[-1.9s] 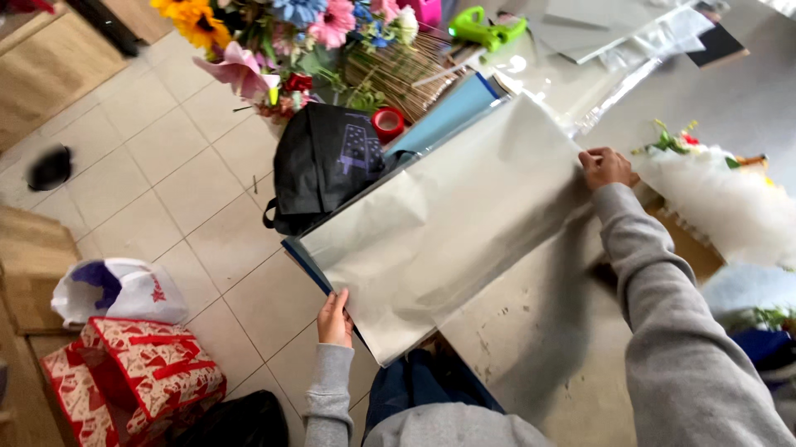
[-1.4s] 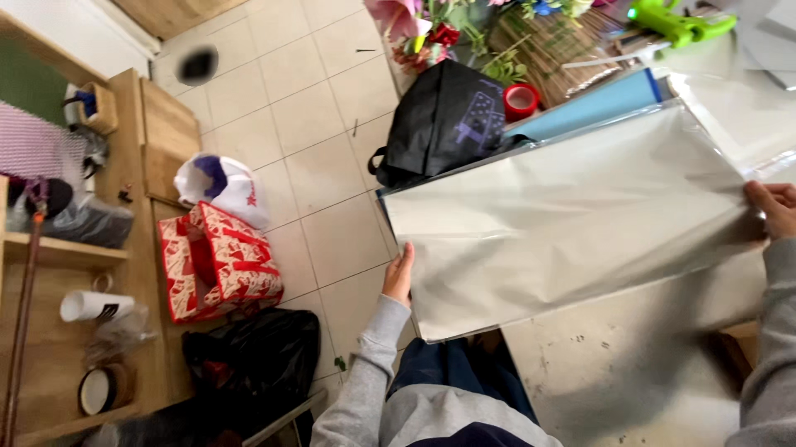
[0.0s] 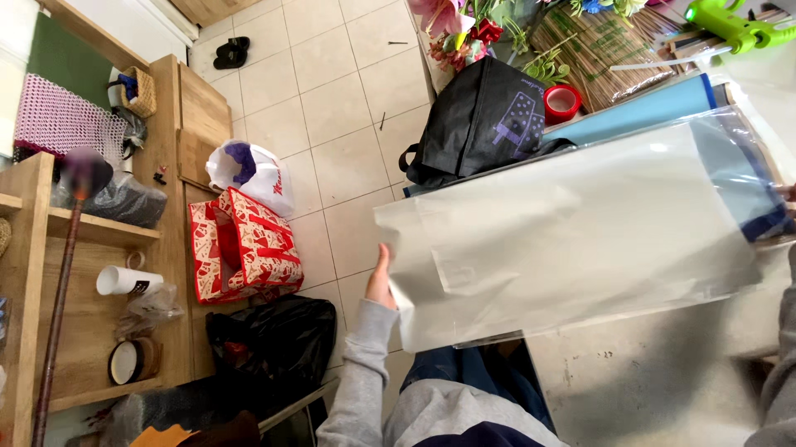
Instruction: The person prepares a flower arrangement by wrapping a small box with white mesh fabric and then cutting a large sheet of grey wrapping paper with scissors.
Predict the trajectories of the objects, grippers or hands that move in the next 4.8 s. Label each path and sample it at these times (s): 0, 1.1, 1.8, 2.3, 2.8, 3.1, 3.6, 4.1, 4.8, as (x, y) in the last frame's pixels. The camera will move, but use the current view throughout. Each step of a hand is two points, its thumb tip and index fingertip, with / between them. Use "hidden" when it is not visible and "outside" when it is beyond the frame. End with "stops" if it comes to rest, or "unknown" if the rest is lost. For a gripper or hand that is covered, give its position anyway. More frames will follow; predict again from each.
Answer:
stack of grey wrapping paper: (560, 238) hidden hidden (440, 181) (594, 223) (587, 206) (610, 203) (623, 196) (624, 200)
clear plastic sleeve: (609, 227) (574, 214) (727, 261) stops
right hand: (768, 160)/(762, 176) (751, 169)/(759, 173) (564, 237)/(534, 241) (676, 232)/(685, 223) (791, 248)/outside (699, 326)/(734, 320) (706, 343)/(712, 337) (707, 341)/(702, 337) (614, 306)/(609, 301)

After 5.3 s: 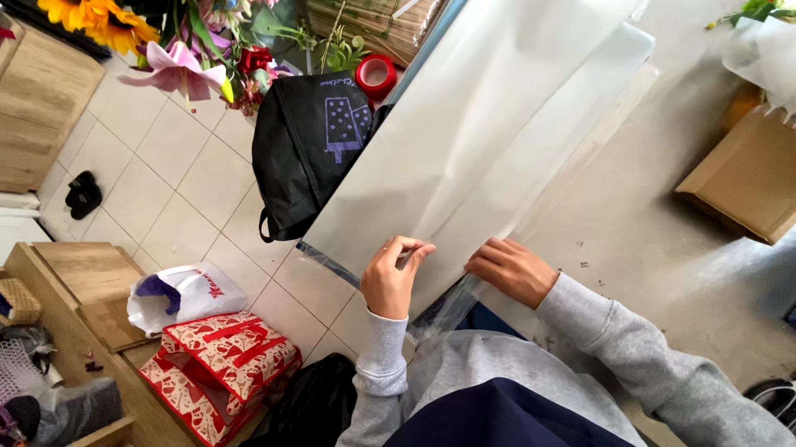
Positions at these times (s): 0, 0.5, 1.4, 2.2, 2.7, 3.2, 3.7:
stack of grey wrapping paper: (466, 143) (463, 145) (472, 160) (472, 149) (465, 159) (462, 202) (449, 199)
single grey wrapping sheet: hidden hidden hidden hidden (465, 141) (458, 131) (424, 94)
left hand: (435, 249)/(418, 252) (438, 263)/(424, 244) (383, 262)/(350, 241) (369, 260)/(370, 249) (401, 311)/(392, 258) (361, 279)/(335, 279) (322, 243)/(284, 237)
right hand: (470, 269)/(471, 269) (468, 262)/(472, 252) (452, 283)/(458, 276) (452, 275)/(459, 274) (430, 248)/(431, 245) (417, 223)/(410, 223) (350, 143)/(343, 138)

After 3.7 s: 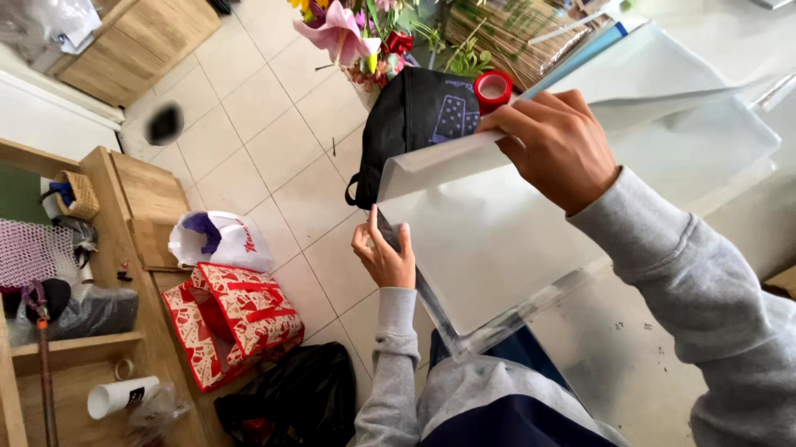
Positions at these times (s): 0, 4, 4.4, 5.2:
stack of grey wrapping paper: (535, 223) (575, 204) stops
single grey wrapping sheet: (585, 112) outside (623, 280) (609, 265)
left hand: (403, 226)/(373, 209) (538, 179)/(558, 187) (537, 207)/(543, 212) (540, 211)/(525, 200)
right hand: (491, 137)/(490, 130) outside (598, 149)/(612, 116) (721, 393)/(760, 387)

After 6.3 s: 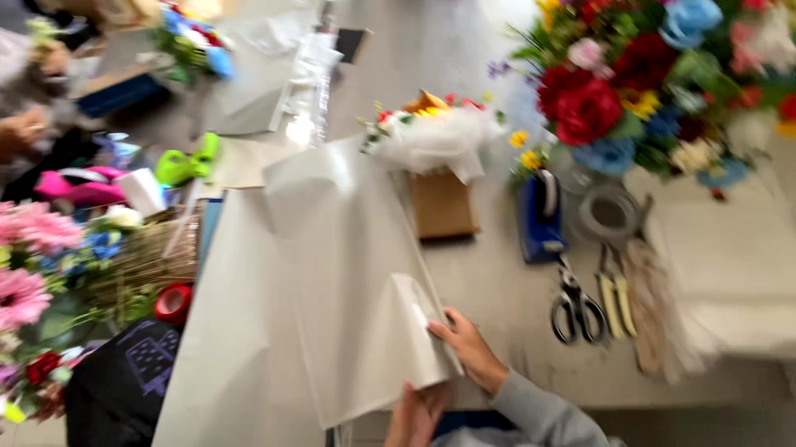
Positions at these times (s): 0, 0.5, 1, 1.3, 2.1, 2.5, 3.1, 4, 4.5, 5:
single grey wrapping sheet: (354, 279) (356, 262) (364, 261) (370, 260) (372, 253) (371, 252) (372, 257) (373, 269) (370, 278) (371, 282)
black and white scissors: (573, 300) (570, 293) (587, 329) (550, 422) (525, 415) (522, 411) (506, 379) (504, 393) (496, 385) (491, 384)
left hand: (409, 384)/(427, 365) (407, 353)/(423, 338) (427, 339)/(440, 322) (428, 334)/(446, 316) (430, 329)/(448, 314) (432, 329)/(452, 315) (436, 338)/(450, 327) (446, 350)/(456, 338) (447, 363)/(459, 353) (444, 368)/(459, 361)
right hand: (431, 323)/(429, 317) (564, 318)/(585, 305) (588, 365)/(573, 348) (613, 446)/(536, 444) (585, 441)/outside (578, 429)/outside (555, 396)/(494, 414) (532, 414)/(500, 436) (524, 399)/(492, 425) (515, 398)/(487, 418)

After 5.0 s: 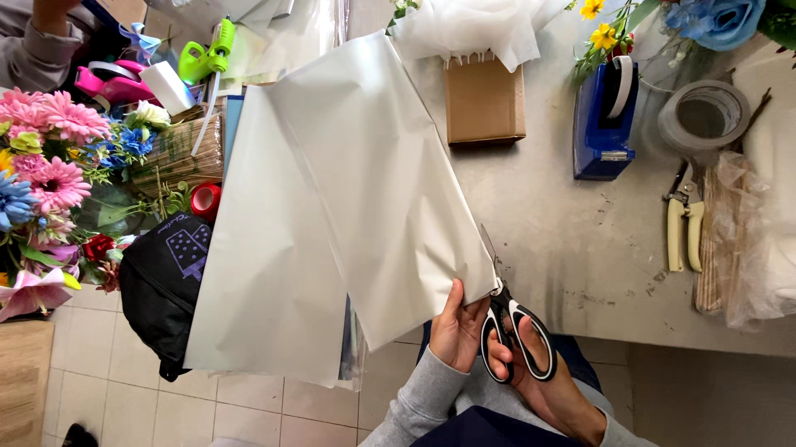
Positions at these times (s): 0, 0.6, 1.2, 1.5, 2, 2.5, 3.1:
single grey wrapping sheet: (386, 189) (392, 200) (394, 198) (391, 198) (395, 206) (383, 214) (367, 222)
black and white scissors: (504, 302) (506, 276) (504, 281) (501, 284) (492, 258) (469, 233) (435, 197)
left hand: (456, 282)/(474, 276) (463, 295)/(502, 305) (427, 306)/(445, 296) (421, 307)/(439, 293) (417, 318)/(437, 304) (409, 324)/(429, 311) (396, 336)/(415, 326)
right hand: (525, 317)/(493, 333) (521, 287)/(493, 306) (515, 289)/(491, 311) (511, 290)/(487, 314) (505, 267)/(469, 270) (481, 243)/(456, 256) (448, 204)/(435, 224)

